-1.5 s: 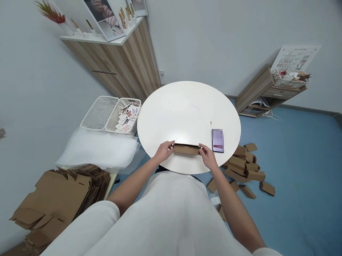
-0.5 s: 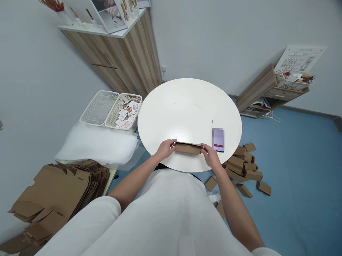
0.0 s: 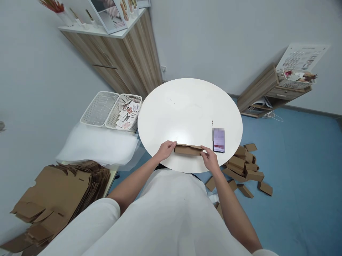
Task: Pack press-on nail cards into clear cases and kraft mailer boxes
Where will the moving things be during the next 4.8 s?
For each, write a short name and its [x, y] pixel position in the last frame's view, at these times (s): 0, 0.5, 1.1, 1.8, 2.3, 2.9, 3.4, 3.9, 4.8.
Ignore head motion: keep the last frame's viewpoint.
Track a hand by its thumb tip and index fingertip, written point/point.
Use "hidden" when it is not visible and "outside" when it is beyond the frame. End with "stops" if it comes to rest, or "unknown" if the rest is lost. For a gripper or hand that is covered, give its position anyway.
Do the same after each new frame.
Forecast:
kraft mailer box: [188, 150] [187, 149] [186, 148] [182, 154] [188, 167] [224, 195] [266, 180] [266, 180] hidden
left hand: [175, 144]/[177, 149] [175, 147]/[176, 143] [176, 151]/[176, 143] [178, 153]/[174, 144] [186, 160]/[182, 151] [243, 194]/[234, 182] [271, 201]/[263, 184] [221, 173]/[215, 165] [157, 160]/[156, 156]
right hand: [202, 152]/[200, 147] [201, 150]/[202, 146] [198, 153]/[199, 147] [191, 157]/[196, 149] [198, 167]/[204, 164] [255, 209]/[257, 206] [277, 211]/[282, 211] [241, 178]/[242, 170] [174, 153]/[173, 151]

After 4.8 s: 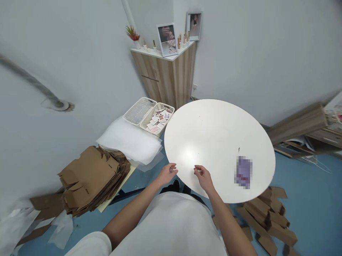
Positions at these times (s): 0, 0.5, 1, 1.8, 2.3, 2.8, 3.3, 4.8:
pink press-on nail card: hidden hidden hidden [154, 129] [155, 130] [154, 128] [156, 125] [198, 161]
left hand: [177, 170]/[176, 166] [161, 158]/[161, 155] [146, 133]/[146, 131] [151, 132]/[152, 129] [152, 132]/[153, 129] [151, 128]/[153, 126] [153, 125]/[154, 121] [193, 160]/[192, 160]
right hand: [195, 169]/[194, 166] [178, 155]/[178, 154] [154, 135]/[155, 134] [152, 132]/[157, 131] [152, 132]/[159, 131] [152, 130]/[155, 129] [156, 127]/[159, 126] [203, 162]/[206, 161]

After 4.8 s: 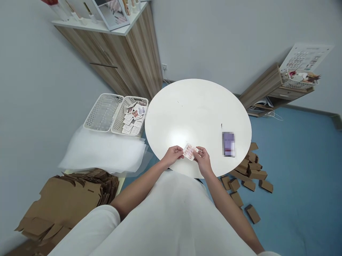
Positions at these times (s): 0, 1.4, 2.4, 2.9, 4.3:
pink press-on nail card: [189, 151] [188, 148] [174, 145] [156, 135] [153, 127]
left hand: [184, 153]/[183, 153] [182, 149]/[181, 150] [171, 153]/[171, 138] [153, 141]/[153, 131] [151, 141]/[152, 132]
right hand: [195, 152]/[196, 149] [193, 150]/[196, 143] [180, 152]/[181, 139] [160, 141]/[162, 131] [154, 139]/[155, 132]

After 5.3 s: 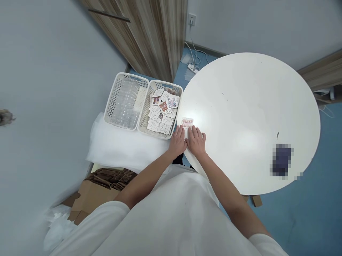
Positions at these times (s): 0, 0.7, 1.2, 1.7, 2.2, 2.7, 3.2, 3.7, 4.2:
clear hinged plastic case: hidden hidden hidden hidden hidden hidden hidden [132, 118] [120, 134]
left hand: [184, 141]/[185, 129] [187, 160]/[188, 152] [174, 187]/[174, 178] [151, 200]/[152, 188] [136, 164]/[138, 154] [137, 126]/[130, 117] [139, 124]/[132, 117] [138, 123]/[133, 116] [127, 141]/[116, 131]
right hand: [187, 139]/[189, 129] [204, 157]/[203, 146] [195, 172]/[190, 166] [168, 177]/[165, 171] [150, 139]/[147, 133] [138, 114]/[135, 111] [136, 117]/[137, 112] [135, 115]/[136, 112] [130, 137]/[132, 130]

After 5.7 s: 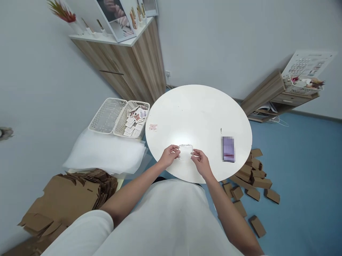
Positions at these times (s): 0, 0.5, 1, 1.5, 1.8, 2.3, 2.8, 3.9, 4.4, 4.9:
clear hinged plastic case: [186, 151] [192, 149] [196, 151] [191, 151] [192, 153] [194, 155] [195, 156] [194, 156] [192, 152] [192, 153]
left hand: [181, 151]/[179, 149] [189, 150]/[187, 148] [190, 151]/[192, 148] [189, 151]/[189, 150] [190, 152]/[190, 153] [190, 166]/[191, 145] [191, 166]/[192, 149] [191, 167]/[192, 151] [188, 156]/[187, 148] [186, 159]/[186, 154]
right hand: [192, 156]/[193, 150] [186, 158]/[193, 149] [199, 153]/[195, 150] [194, 162]/[197, 150] [197, 164]/[195, 154] [199, 166]/[198, 156] [199, 167]/[200, 157] [198, 166]/[199, 156] [198, 154]/[198, 149] [201, 145]/[198, 145]

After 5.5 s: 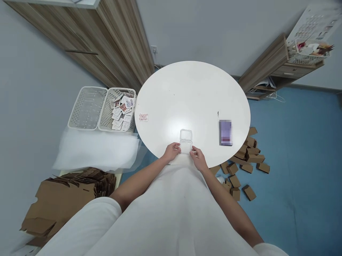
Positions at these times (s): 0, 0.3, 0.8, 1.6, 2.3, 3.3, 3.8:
clear hinged plastic case: [185, 144] [186, 143] [187, 141] [187, 136] [187, 133] stops
left hand: [181, 150]/[180, 146] [180, 149]/[180, 145] [181, 149]/[180, 143] [182, 145]/[180, 138] [140, 128]/[141, 120] [140, 120]/[142, 115] [145, 127]/[147, 116]
right hand: [191, 152]/[192, 146] [190, 151]/[191, 146] [190, 150]/[191, 145] [190, 146]/[193, 140] [157, 132]/[160, 124] [150, 123]/[150, 115] [152, 127]/[155, 114]

